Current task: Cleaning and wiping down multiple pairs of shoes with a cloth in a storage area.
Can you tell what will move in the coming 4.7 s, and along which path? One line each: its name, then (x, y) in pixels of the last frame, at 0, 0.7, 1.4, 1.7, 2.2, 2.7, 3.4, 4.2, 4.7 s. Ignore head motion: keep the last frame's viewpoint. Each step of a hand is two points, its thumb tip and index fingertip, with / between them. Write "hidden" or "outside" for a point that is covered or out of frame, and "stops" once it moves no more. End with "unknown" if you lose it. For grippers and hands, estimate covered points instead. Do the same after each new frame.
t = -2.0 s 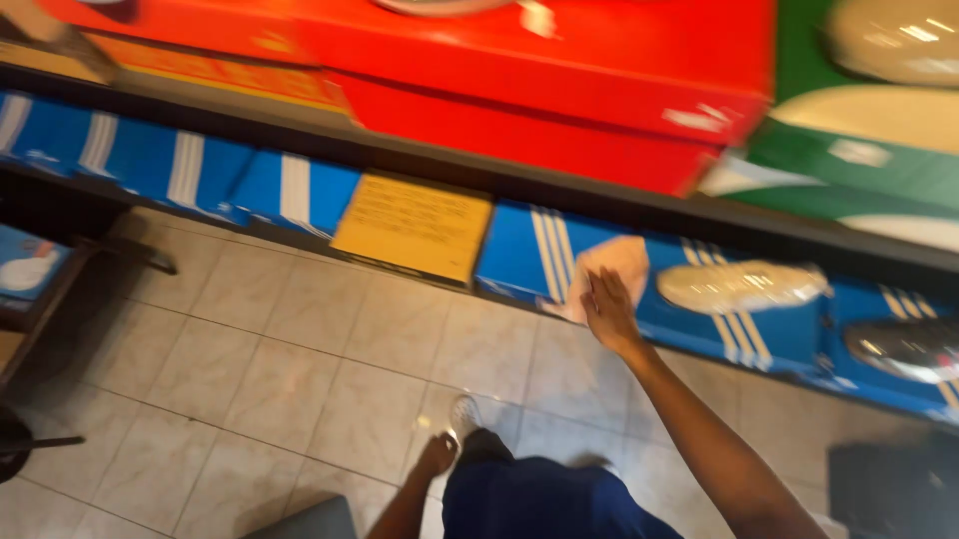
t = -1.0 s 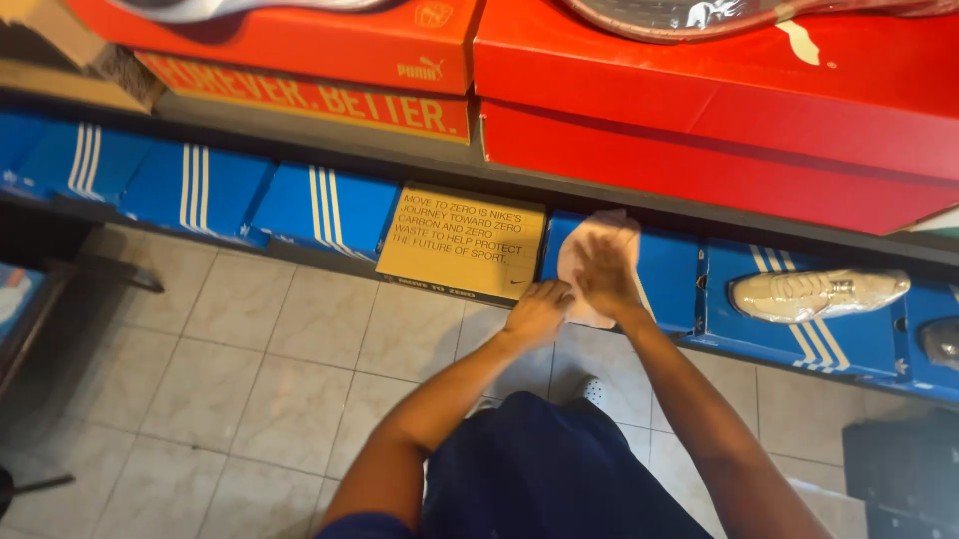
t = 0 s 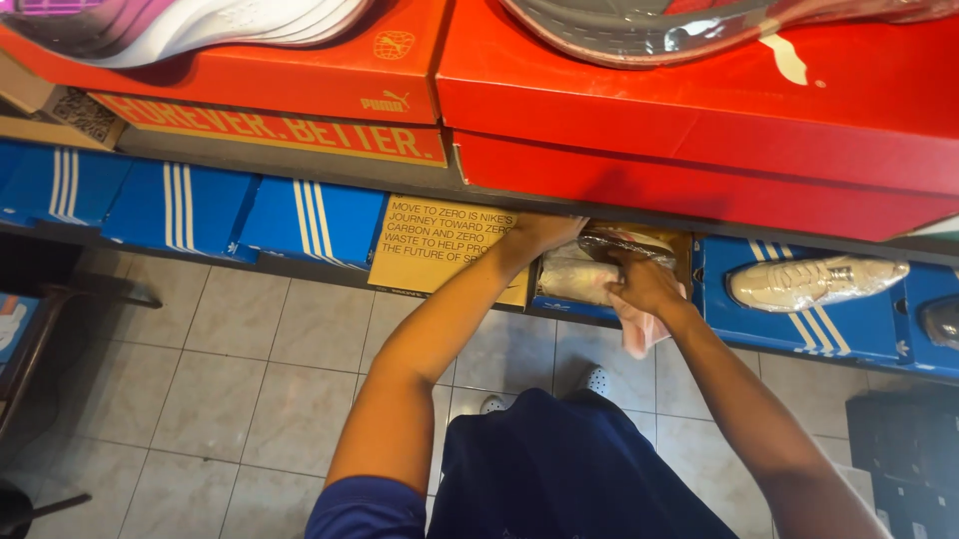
pink cleaning cloth: (640, 322) (652, 293) (652, 477) (660, 478) (711, 439) (686, 482) (499, 525) (520, 438) (523, 411)
cream sneaker with pink stripes: (626, 247) (611, 245) (660, 385) (598, 370) (678, 519) (638, 476) (521, 427) (509, 423) (518, 483)
blue Adidas shoebox: (611, 274) (594, 274) (589, 263) stops
left hand: (588, 217)/(609, 208) (581, 217)/(583, 216) (602, 399)/(615, 342) (573, 374)/(592, 359) (683, 490)/(665, 458) (594, 453)/(626, 433) (510, 429)/(517, 402) (476, 406)/(533, 410) (496, 424)/(538, 424)
right hand: (607, 284)/(615, 262) (644, 260)/(650, 235) (663, 424)/(658, 421) (678, 411)/(665, 386) (718, 434)/(754, 390) outside/(651, 501) outside/(509, 506) (542, 481)/(531, 424) (531, 422)/(526, 398)

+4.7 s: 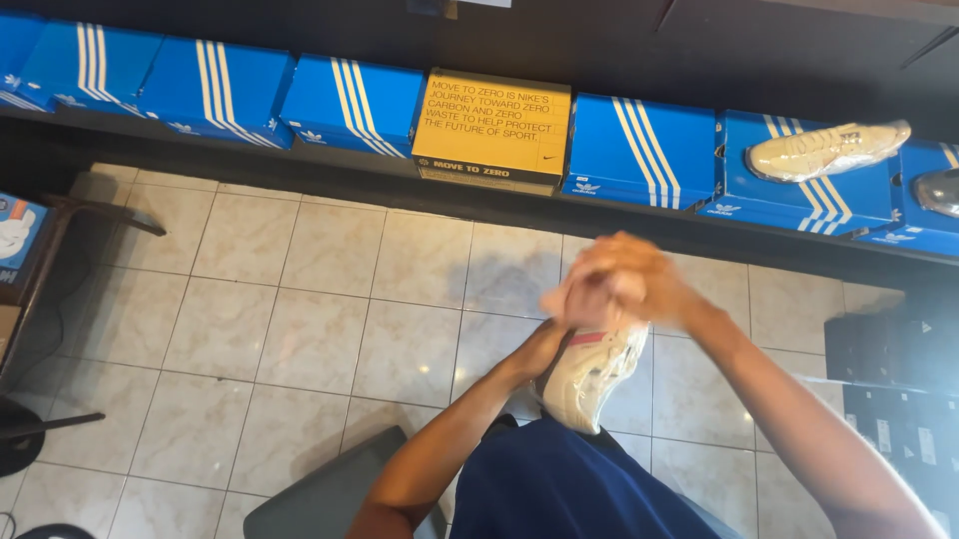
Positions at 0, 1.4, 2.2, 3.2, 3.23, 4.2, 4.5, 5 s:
pink cleaning cloth: (596, 293) (559, 355) (569, 324) (621, 291) (612, 304) (594, 369) (577, 405) (642, 332)
cream sneaker with pink stripes: (590, 359) (557, 288) (550, 335) (562, 348) (559, 348) (563, 336) (593, 352) (593, 378)
left hand: (571, 303)/(609, 308) (518, 267)/(549, 256) (529, 294)/(564, 294) (547, 306)/(566, 297) (542, 304)/(559, 295) (549, 310)/(571, 300) (566, 311)/(610, 349) (559, 331)/(600, 349)
right hand: (607, 300)/(597, 284) (560, 375)/(560, 333) (588, 304)/(610, 291) (621, 278)/(614, 261) (605, 263)/(601, 244) (610, 417)/(604, 341) (570, 437)/(550, 398) (644, 318)/(625, 305)

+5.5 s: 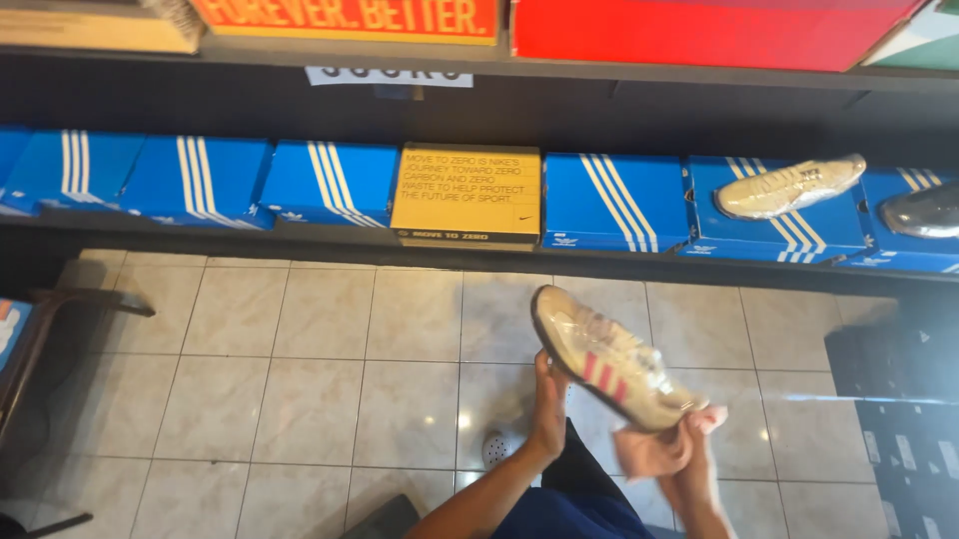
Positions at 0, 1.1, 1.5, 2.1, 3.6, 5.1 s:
pink cleaning cloth: (659, 446) (624, 331) (462, 227) (495, 241) (570, 246) (588, 312)
cream sneaker with pink stripes: (611, 362) (633, 195) stops
black and white Nike sneaker: hidden hidden hidden hidden (504, 196) (494, 301)
left hand: (549, 372)/(556, 347) (553, 271)/(566, 301) (440, 338)/(456, 352) (440, 261)/(445, 258) (459, 158)/(461, 154) (473, 281)/(505, 291)
right hand: (696, 413)/(675, 389) (626, 317)/(611, 315) (429, 255)/(430, 216) (472, 249)/(467, 218) (517, 248)/(513, 219) (618, 294)/(601, 268)

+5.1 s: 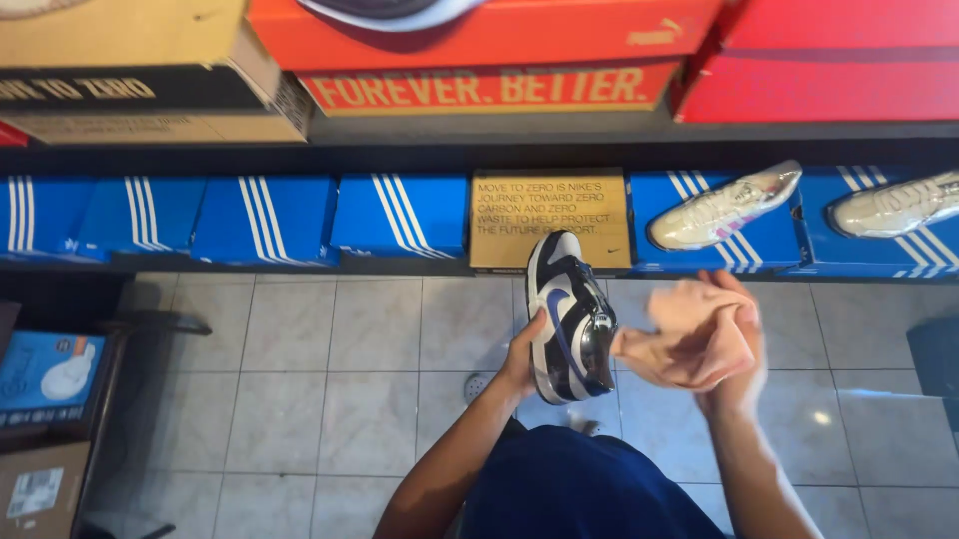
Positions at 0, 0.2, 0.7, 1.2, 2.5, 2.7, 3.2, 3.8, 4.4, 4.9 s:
pink cleaning cloth: (689, 335) (651, 384) (713, 439) (726, 431) (701, 481) (725, 414) (609, 417) (585, 380) (556, 463) (476, 428)
black and white Nike sneaker: (569, 317) (603, 334) (647, 396) (643, 381) (648, 361) (627, 366) (575, 425) (519, 446) (526, 400) (484, 402)
left hand: (547, 300)/(579, 304) (579, 321)/(613, 328) (630, 362)/(661, 383) (615, 361)/(656, 371) (601, 354)/(661, 348) (585, 360)/(623, 351) (553, 377)/(560, 393) (497, 401)/(511, 402) (449, 373)/(487, 363) (464, 373)/(494, 387)
right hand: (727, 316)/(699, 284) (650, 393)/(629, 362) (678, 452)/(654, 433) (744, 450)/(706, 401) (700, 425)/(673, 406) (723, 409)/(701, 369) (577, 436)/(571, 439) (503, 363)/(504, 375) (530, 443)/(530, 407) (494, 482)/(473, 429)

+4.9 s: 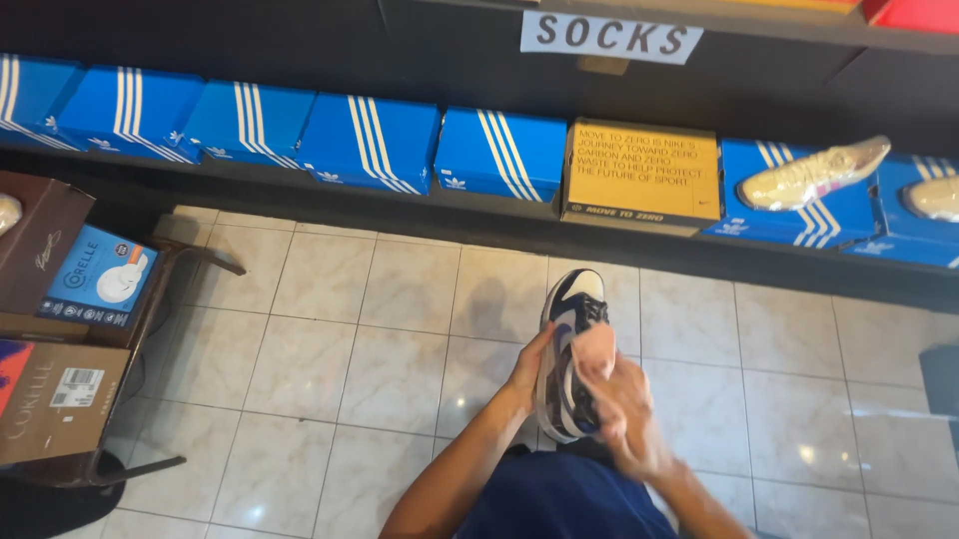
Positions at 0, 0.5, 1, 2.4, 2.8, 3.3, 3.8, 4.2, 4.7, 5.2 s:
pink cleaning cloth: (596, 364) (617, 387) (627, 396) (665, 442) (625, 397) (613, 378) (658, 386) (618, 372) (690, 373) (656, 420)
black and white Nike sneaker: (572, 356) (579, 394) (587, 412) (629, 342) (566, 338) (589, 383) (595, 422) (593, 389) (609, 401) (619, 363)
left hand: (557, 325)/(582, 344) (554, 345)/(595, 362) (567, 360)/(601, 378) (576, 324)/(541, 275) (526, 321)/(569, 321) (557, 349)/(575, 361) (590, 375)/(605, 374) (581, 353)/(597, 363) (596, 359)/(614, 369) (568, 316)/(580, 320)
right hand: (618, 413)/(586, 368) (606, 408)/(569, 380) (607, 384)/(583, 370) (632, 373)/(677, 370) (620, 404)/(619, 365) (583, 391)/(571, 369) (584, 381)/(592, 366) (591, 364)/(580, 330) (637, 324)/(639, 331) (645, 389)/(656, 368)

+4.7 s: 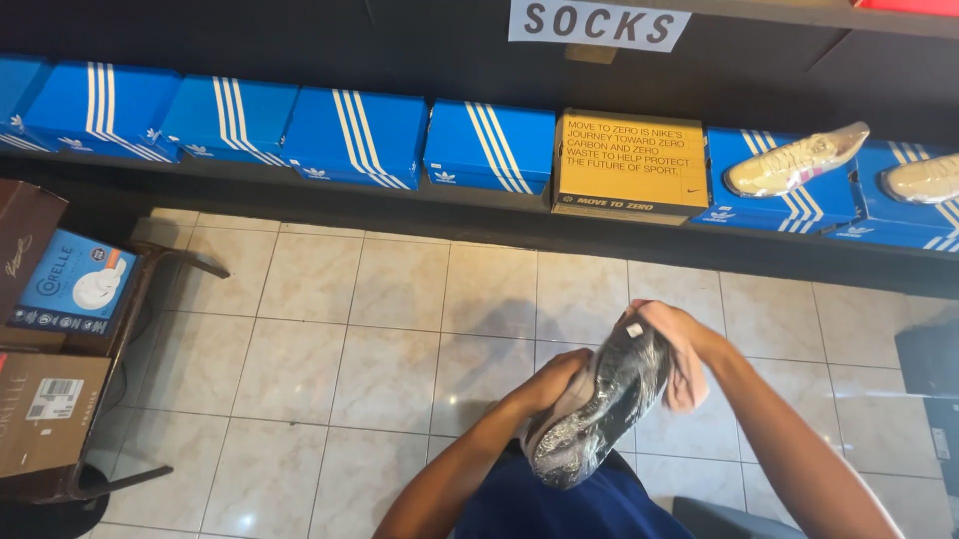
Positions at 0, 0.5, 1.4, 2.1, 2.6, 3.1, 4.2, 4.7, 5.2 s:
pink cleaning cloth: (682, 367) (648, 413) (617, 421) (698, 225) (632, 319) (551, 142) (539, 213) (530, 240) (526, 263)
black and white Nike sneaker: (602, 397) (611, 358) (589, 299) (662, 171) stops
blue Adidas shoebox: (489, 147) (489, 147) (489, 147) (489, 147) (489, 147) (489, 147) (489, 147) (499, 150) (505, 157)
left hand: (589, 354)/(607, 364) (561, 312)/(572, 316) (558, 286)/(533, 268) (604, 207)/(598, 210) (512, 318)/(525, 331) (405, 339)/(412, 342) (490, 201)/(494, 209) (473, 185)/(493, 212) (471, 178)/(491, 210)
right hand: (629, 319)/(631, 325) (638, 383)/(648, 362) (657, 404)/(616, 387) (715, 161)/(722, 155) (646, 251)/(638, 254) (522, 171)/(537, 155) (550, 197)/(549, 205) (529, 213)/(541, 212) (527, 234)/(542, 223)

